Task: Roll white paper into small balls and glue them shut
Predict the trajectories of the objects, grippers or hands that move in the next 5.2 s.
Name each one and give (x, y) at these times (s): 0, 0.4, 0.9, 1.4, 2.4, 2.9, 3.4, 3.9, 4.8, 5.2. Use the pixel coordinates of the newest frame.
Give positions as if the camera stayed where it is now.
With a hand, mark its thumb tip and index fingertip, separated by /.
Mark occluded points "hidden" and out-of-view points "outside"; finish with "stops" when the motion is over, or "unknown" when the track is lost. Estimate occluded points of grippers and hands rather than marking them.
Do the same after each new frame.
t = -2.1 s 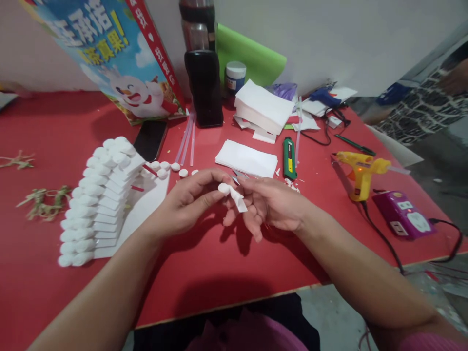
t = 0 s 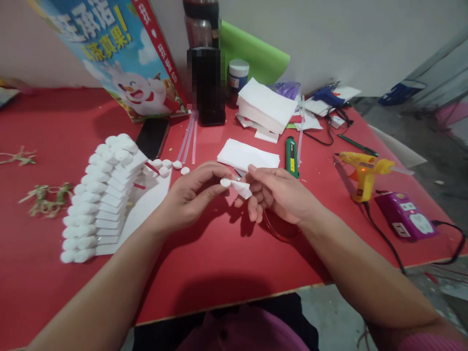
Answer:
small white paper ball: (235, 186) (238, 193) (236, 193) (237, 193) (233, 186) (233, 181) (233, 183) (231, 183) (225, 182) (231, 185)
left hand: (227, 187)/(235, 182) (230, 192)/(239, 190) (231, 190)/(239, 190) (230, 191)/(239, 190) (232, 190)/(238, 188) (239, 182)/(235, 181) (240, 186)/(233, 186) (240, 187)/(232, 187) (231, 187)/(229, 183) (230, 192)/(233, 185)
right hand: (243, 167)/(242, 188) (237, 185)/(234, 204) (233, 193)/(234, 203) (233, 185)/(237, 201) (233, 189)/(237, 204) (241, 181)/(242, 190) (239, 184)/(238, 193) (241, 187)/(235, 194) (242, 190)/(224, 180) (242, 192)/(238, 184)

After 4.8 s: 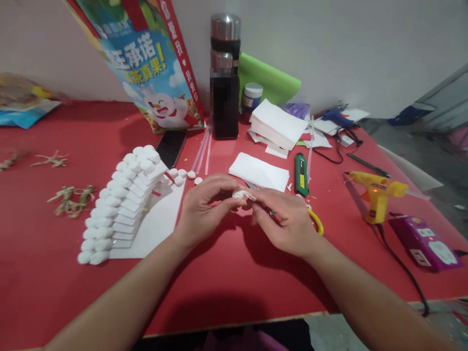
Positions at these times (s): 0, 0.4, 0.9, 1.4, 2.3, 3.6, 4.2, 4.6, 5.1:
small white paper ball: (241, 195) (247, 198) (243, 198) (245, 196) (244, 191) (227, 178) (222, 173) stops
yellow hot glue gun: (378, 189) (378, 189) (378, 189) (378, 189) (378, 189) (390, 187) (276, 182) (269, 185) (268, 187)
left hand: (246, 199)/(244, 195) (244, 205)/(249, 198) (254, 206)/(245, 198) (253, 201)/(248, 196) (247, 193)/(244, 194) (228, 179)/(225, 179) (224, 177)/(221, 175) stops
right hand: (257, 203)/(240, 193) (257, 206)/(254, 198) (258, 203)/(250, 205) (257, 202)/(249, 205) (253, 193)/(255, 201) (356, 183)/(367, 187) (262, 195)/(260, 212) (255, 198)/(262, 219) (253, 200)/(264, 223)

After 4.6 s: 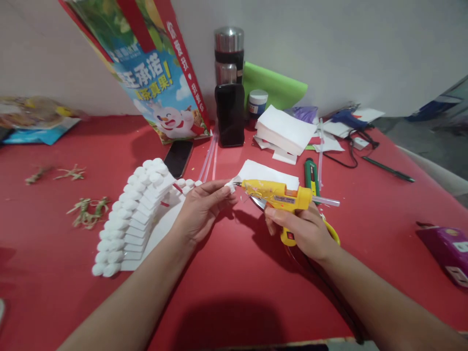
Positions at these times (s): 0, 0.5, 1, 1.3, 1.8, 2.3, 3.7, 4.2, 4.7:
yellow hot glue gun: (279, 197) (279, 199) (279, 200) (279, 202) (279, 201) (283, 197) (380, 193) (384, 199) (390, 199)
left hand: (235, 189)/(231, 185) (234, 190)/(232, 185) (235, 189)/(232, 186) (236, 190)/(233, 186) (234, 189)/(231, 185) (236, 191)/(233, 187) (235, 191)/(231, 190) (229, 187)/(228, 185) (238, 194)/(237, 192)
right hand: (265, 210)/(274, 231) (263, 212)/(275, 236) (264, 211)/(279, 237) (263, 214)/(279, 238) (263, 212)/(280, 238) (267, 208)/(284, 236) (354, 196)/(362, 217) (363, 208)/(381, 220) (340, 222)/(331, 206)

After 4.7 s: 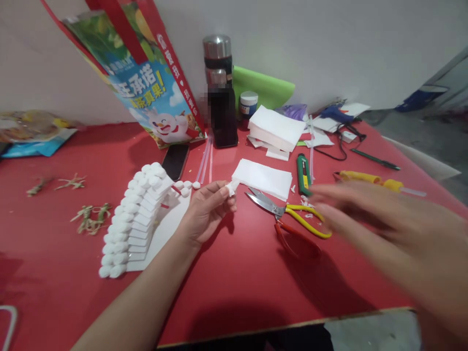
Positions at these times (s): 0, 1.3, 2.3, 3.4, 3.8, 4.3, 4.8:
small white paper ball: (232, 186) (234, 192) (228, 190) (232, 197) (236, 197) (242, 193) (238, 192)
left hand: (231, 191)/(231, 190) (238, 192)/(236, 192) (234, 193)/(229, 190) (233, 199)/(230, 201) (242, 202)/(240, 193) (243, 207)/(242, 183) (238, 198)/(242, 183)
right hand: (322, 209)/(314, 196) (243, 190)/(236, 193) (243, 202)/(223, 188) (239, 202)/(232, 202) (244, 178)/(245, 195) (235, 197)/(239, 197) (237, 198)/(235, 193)

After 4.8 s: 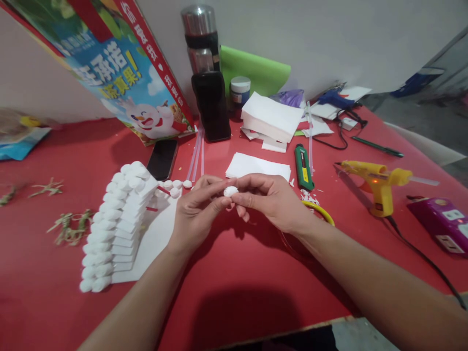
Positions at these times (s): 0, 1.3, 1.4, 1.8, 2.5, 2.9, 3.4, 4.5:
small white paper ball: (230, 191) (224, 185) (222, 184) (244, 203) (244, 206) (236, 202) (227, 189) hidden
scissors with red and yellow handles: (317, 213) (317, 213) (317, 213) (317, 213) (317, 213) (317, 213) (281, 209) (254, 199)
left hand: (231, 199)/(234, 181) (225, 186)/(230, 182) (225, 187)/(230, 180) (245, 203)/(248, 195) (248, 204)/(242, 205) (241, 200)/(243, 191) (227, 192)/(227, 192) (226, 193)/(220, 185)
right hand: (230, 199)/(228, 192) (238, 201)/(250, 219) (274, 216)/(288, 230) (254, 203)/(248, 208) (250, 200)/(249, 207) (248, 207)/(235, 201) (284, 225)/(287, 202) (240, 228)/(248, 187)

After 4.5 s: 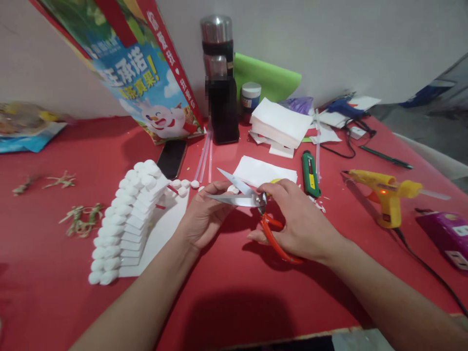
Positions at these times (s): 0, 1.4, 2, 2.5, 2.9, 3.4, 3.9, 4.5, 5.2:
small white paper ball: hidden (241, 199) (236, 189) (238, 193) (242, 191) (240, 197) (240, 193) (243, 195) (240, 200)
scissors with red and yellow handles: (262, 203) (263, 206) (288, 184) (271, 194) (267, 201) (268, 202) (288, 187) (268, 202) (267, 203)
left hand: (235, 195)/(228, 187) (244, 199)/(236, 195) (239, 197)/(235, 183) (239, 195)/(234, 188) (243, 200)/(237, 190) (242, 198)/(237, 193) (239, 199)/(239, 187) (241, 199)/(237, 194) (241, 202)/(233, 196)
right hand: (246, 230)/(255, 191) (251, 228)/(259, 202) (270, 200)/(277, 177) (259, 218)/(264, 187) (255, 225)/(261, 190) (257, 223)/(262, 193) (272, 205)/(277, 179) (256, 228)/(259, 189) (258, 229)/(262, 191)

